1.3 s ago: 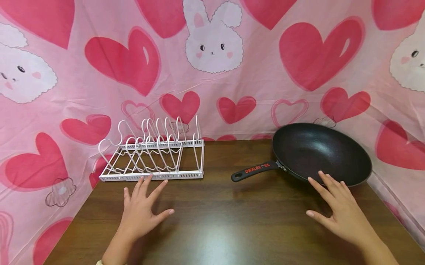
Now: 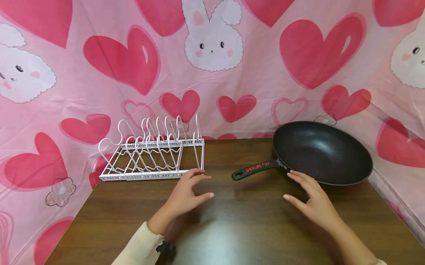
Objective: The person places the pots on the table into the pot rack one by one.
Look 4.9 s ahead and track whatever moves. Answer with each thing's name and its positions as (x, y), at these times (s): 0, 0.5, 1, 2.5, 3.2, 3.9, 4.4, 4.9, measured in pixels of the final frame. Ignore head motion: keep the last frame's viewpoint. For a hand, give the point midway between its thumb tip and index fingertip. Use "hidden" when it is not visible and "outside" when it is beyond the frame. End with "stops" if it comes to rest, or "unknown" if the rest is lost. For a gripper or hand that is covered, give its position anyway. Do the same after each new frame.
black wok with handle: (319, 153) (319, 153) (319, 153) (311, 151) (314, 139) (309, 121) (302, 104) (267, 93)
left hand: (212, 189) (228, 180) (241, 176) (266, 210) (263, 223) (257, 204) (241, 199) (223, 204)
right hand: (288, 188) (280, 183) (272, 178) (279, 183) (276, 188) (264, 179) (249, 171) (227, 168)

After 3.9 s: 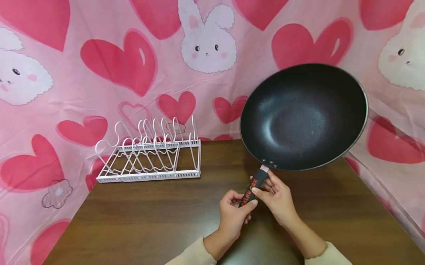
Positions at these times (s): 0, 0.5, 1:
black wok with handle: (301, 121) (294, 105) (260, 94)
left hand: (252, 202) (237, 198) (219, 203)
right hand: (258, 178) (244, 170) (222, 168)

